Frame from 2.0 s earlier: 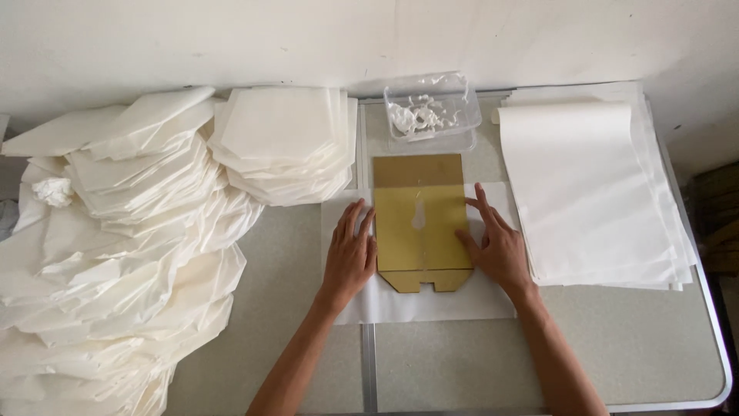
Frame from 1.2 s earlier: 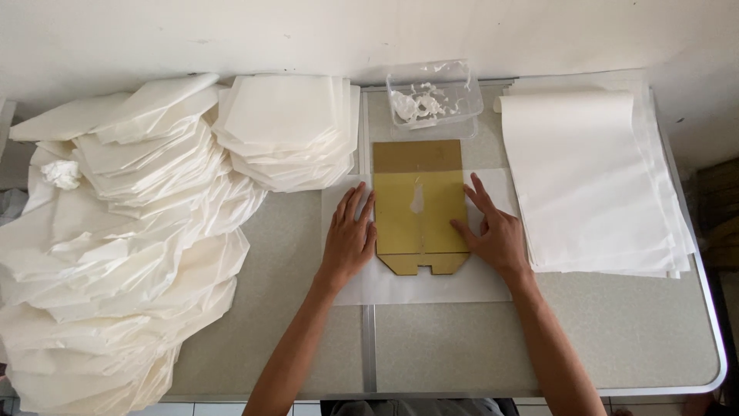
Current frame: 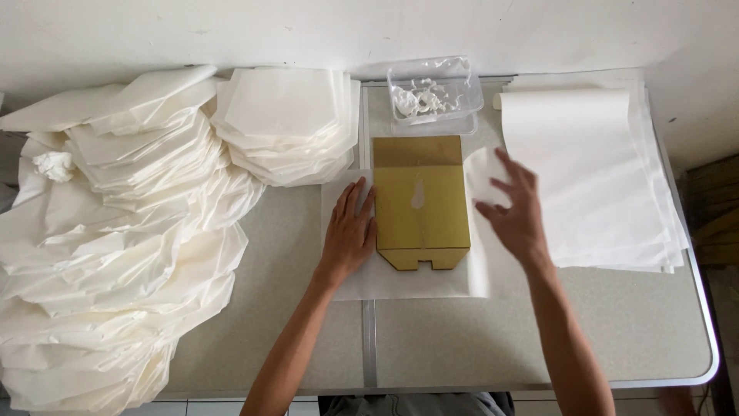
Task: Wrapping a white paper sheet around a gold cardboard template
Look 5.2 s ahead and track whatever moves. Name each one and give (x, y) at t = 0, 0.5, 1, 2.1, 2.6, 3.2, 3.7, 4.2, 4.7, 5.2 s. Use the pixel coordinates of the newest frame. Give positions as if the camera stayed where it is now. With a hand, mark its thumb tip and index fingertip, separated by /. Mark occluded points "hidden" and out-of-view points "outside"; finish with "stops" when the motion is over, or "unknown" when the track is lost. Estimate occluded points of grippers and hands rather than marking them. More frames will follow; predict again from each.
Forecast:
white paper sheet: (416, 236) (427, 234) stops
left hand: (372, 219)/(376, 189) (374, 218)/(376, 189) (375, 221)/(378, 190) (434, 183)/(451, 180) (432, 181)/(455, 174) (445, 189)/(449, 178) (443, 185)/(457, 170) (448, 184)/(457, 171) (441, 190)/(436, 189) (448, 183)/(458, 173)
right hand: (476, 205)/(499, 147) (426, 218)/(434, 180) (420, 236)/(427, 195) (426, 259)/(435, 219) (463, 342)/(469, 291) (460, 171)/(481, 127) (461, 225)/(493, 158) (459, 201)/(484, 153) (416, 200)/(444, 162) (422, 235)/(442, 197)

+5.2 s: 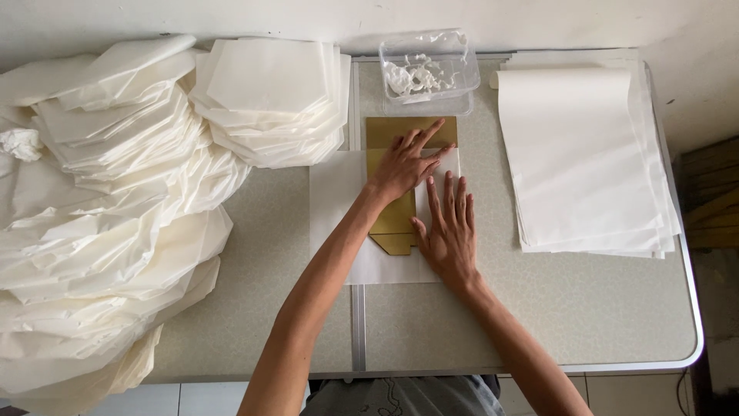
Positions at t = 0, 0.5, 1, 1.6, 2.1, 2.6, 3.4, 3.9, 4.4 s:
left hand: (437, 165)/(448, 154) (436, 164)/(447, 155) (433, 164)/(441, 135) (427, 223)/(425, 176) (428, 222)/(425, 175) (427, 222)/(424, 174) (423, 207)/(410, 171) stops
right hand: (410, 218)/(431, 179) (421, 258)/(424, 225) (433, 311)/(452, 268) (435, 198)/(440, 165) (381, 90)/(415, 42) (407, 79)/(396, 70) (428, 171)/(417, 163) (439, 174)/(415, 151) (446, 177)/(416, 149)

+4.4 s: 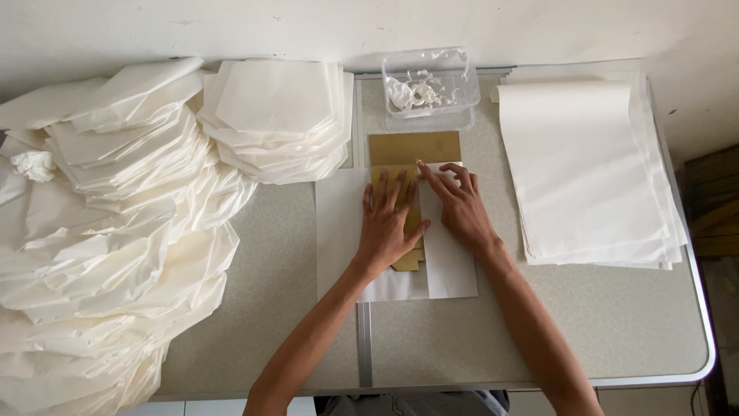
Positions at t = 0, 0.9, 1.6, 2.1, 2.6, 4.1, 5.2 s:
right hand: (451, 191)/(421, 165) (459, 194)/(424, 173) (456, 194)/(429, 192) (458, 189)/(424, 184) (452, 188)/(422, 180) (441, 200)/(433, 153) (445, 202)/(425, 212)

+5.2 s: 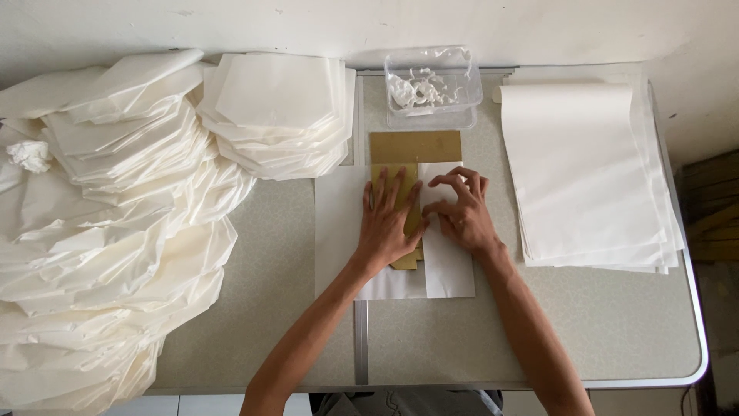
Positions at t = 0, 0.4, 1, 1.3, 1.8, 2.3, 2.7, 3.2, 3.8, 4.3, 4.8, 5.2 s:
left hand: (426, 224)/(420, 185) (435, 240)/(420, 184) (436, 240)/(420, 183) (436, 239)/(419, 183) (437, 238)/(419, 181) (438, 247)/(420, 184) (442, 251)/(422, 183) (412, 207)/(421, 183) stops
right hand: (444, 202)/(424, 212) (445, 198)/(426, 211) (424, 130)/(420, 104) (404, 121)/(408, 95) (430, 113)/(424, 91) (443, 215)/(431, 211) (445, 221)/(427, 219) (448, 220)/(427, 211) (445, 221)/(421, 220) (451, 222)/(425, 230) (451, 230)/(425, 237) (463, 227)/(436, 224)

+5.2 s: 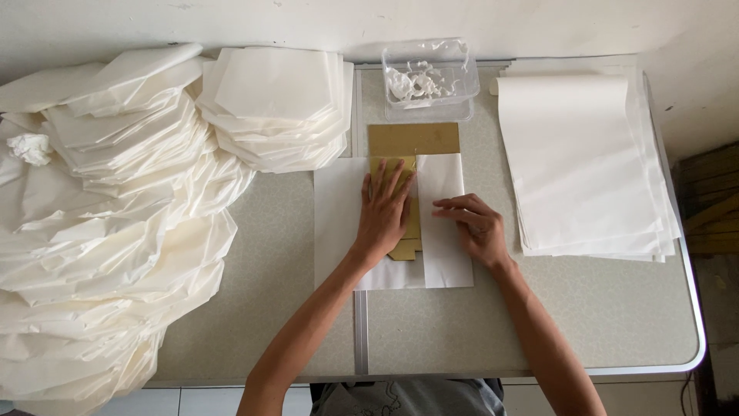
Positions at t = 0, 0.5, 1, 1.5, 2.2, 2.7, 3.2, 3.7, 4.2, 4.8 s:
left hand: (408, 200)/(414, 175) (401, 211)/(432, 188) stops
right hand: (460, 217)/(433, 215) (453, 203)/(444, 177) (415, 122)/(416, 86) (407, 117)/(406, 85) (434, 237)/(427, 230) (438, 260)/(428, 249) (435, 278)/(423, 260) (433, 260)/(442, 267) (434, 279)/(424, 262) (435, 276)/(433, 274)

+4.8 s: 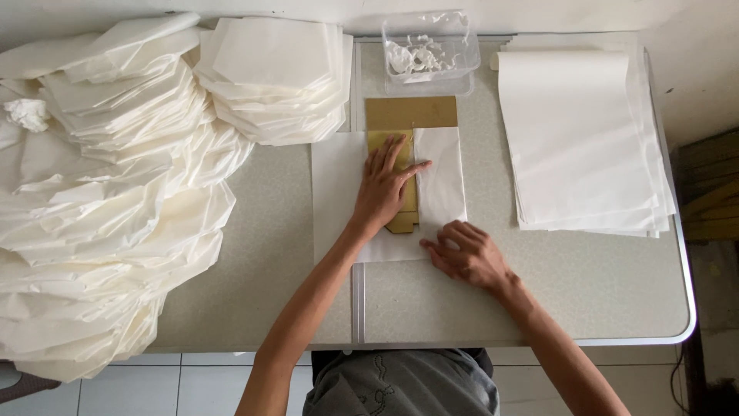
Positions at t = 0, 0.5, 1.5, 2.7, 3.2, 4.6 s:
left hand: (402, 181)/(428, 165) (402, 182)/(427, 165) (402, 181)/(427, 165) (350, 179)/(333, 172) (367, 171)/(356, 137) (427, 157)/(416, 126)
right hand: (429, 249)/(428, 248) (432, 243)/(435, 244) (437, 258)/(430, 259) (415, 186)/(426, 143) (420, 184)/(429, 142) (411, 183)/(449, 118)

